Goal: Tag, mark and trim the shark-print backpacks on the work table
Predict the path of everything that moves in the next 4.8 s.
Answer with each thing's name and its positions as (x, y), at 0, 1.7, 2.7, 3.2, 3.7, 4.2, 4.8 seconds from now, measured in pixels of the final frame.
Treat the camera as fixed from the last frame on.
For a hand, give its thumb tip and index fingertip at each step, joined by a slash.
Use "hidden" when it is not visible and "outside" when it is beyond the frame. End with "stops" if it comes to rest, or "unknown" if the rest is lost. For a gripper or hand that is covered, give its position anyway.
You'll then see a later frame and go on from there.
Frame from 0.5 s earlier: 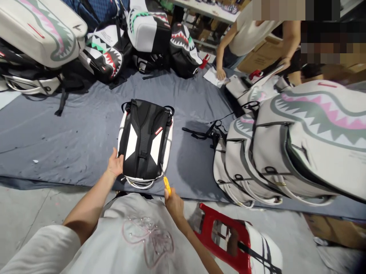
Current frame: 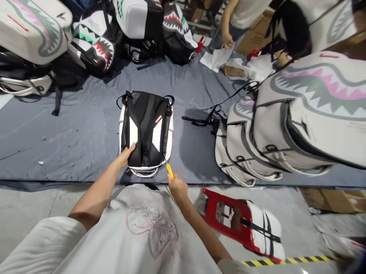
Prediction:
orange air blow gun: (170, 170) (168, 182) (177, 168) (175, 163) (173, 158) (170, 153) (159, 186)
white backpack with pink-grey shark mouth: (146, 131) (167, 118) (175, 152) (173, 153) (160, 148) (144, 139) (141, 145)
left hand: (133, 143)/(136, 144) (166, 141)/(154, 122) (182, 150)/(174, 152) (179, 141)/(168, 141) (167, 130)/(156, 138) (156, 127)/(147, 135) (149, 124)/(146, 131)
right hand: (169, 176)/(173, 178) (166, 188)/(166, 189) (178, 165)/(171, 174) unknown

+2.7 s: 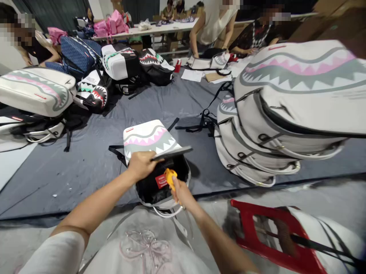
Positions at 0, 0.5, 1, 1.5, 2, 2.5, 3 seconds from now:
orange air blow gun: (170, 178) (167, 173) (164, 169) (161, 165) (158, 201) (173, 191) (165, 173)
white backpack with pink-grey shark mouth: (156, 161) (155, 163) (142, 160) (129, 156) (131, 162) (134, 161) (136, 154)
left hand: (161, 159)/(156, 162) (157, 151)/(150, 153) (145, 144)/(139, 152) (136, 144)/(131, 152) (133, 143)/(134, 149) (138, 143)/(137, 150) (146, 146)/(141, 153)

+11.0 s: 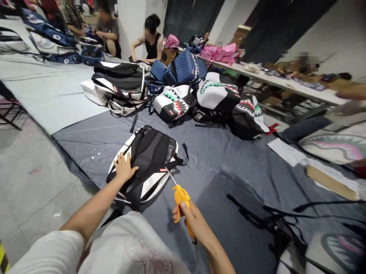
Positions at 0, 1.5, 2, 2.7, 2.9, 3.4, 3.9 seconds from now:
orange air blow gun: (181, 199) (148, 153) (180, 168) (185, 200) (184, 195) (169, 222) (146, 213)
left hand: (137, 164)/(129, 152) (117, 154)/(125, 159) (146, 174)/(146, 164) unknown
right hand: (181, 200)/(176, 206) (145, 158)/(147, 161) (175, 170)/(178, 174) (186, 201)/(184, 206) (186, 192)/(186, 193) (168, 224)/(171, 227) (144, 213)/(148, 214)

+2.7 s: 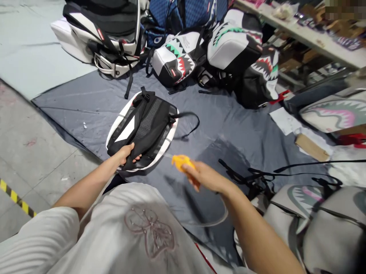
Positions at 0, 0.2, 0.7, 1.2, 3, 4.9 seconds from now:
orange air blow gun: (182, 163) (181, 159) (165, 182) (144, 175) (137, 186) (142, 180)
white backpack with pink-grey shark mouth: (142, 131) (144, 132) (142, 131) (143, 129) (147, 126) (156, 121)
right hand: (183, 163)/(180, 168) (184, 155)/(184, 157) (164, 183)/(166, 185) (141, 175)/(146, 176) (133, 189)/(136, 191) (137, 183)/(138, 185)

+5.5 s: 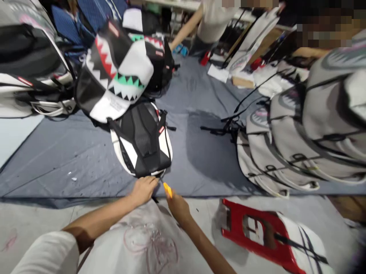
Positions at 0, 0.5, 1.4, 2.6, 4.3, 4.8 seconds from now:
orange air blow gun: (168, 190) (166, 189) (189, 211) (227, 193) (180, 189) (196, 173)
white backpack with pink-grey shark mouth: (142, 139) (143, 144) (188, 155) (191, 160) (193, 151) (191, 146)
left hand: (153, 182)/(158, 173) (163, 177)/(161, 166) (174, 196)/(170, 185) (188, 187)/(181, 168) (203, 142)/(196, 137) (191, 130)/(181, 135)
right hand: (167, 191)/(167, 191) (168, 189)/(165, 188) (190, 216)/(189, 213) (225, 194)/(225, 200) (179, 184)/(180, 185) (193, 176)/(196, 178)

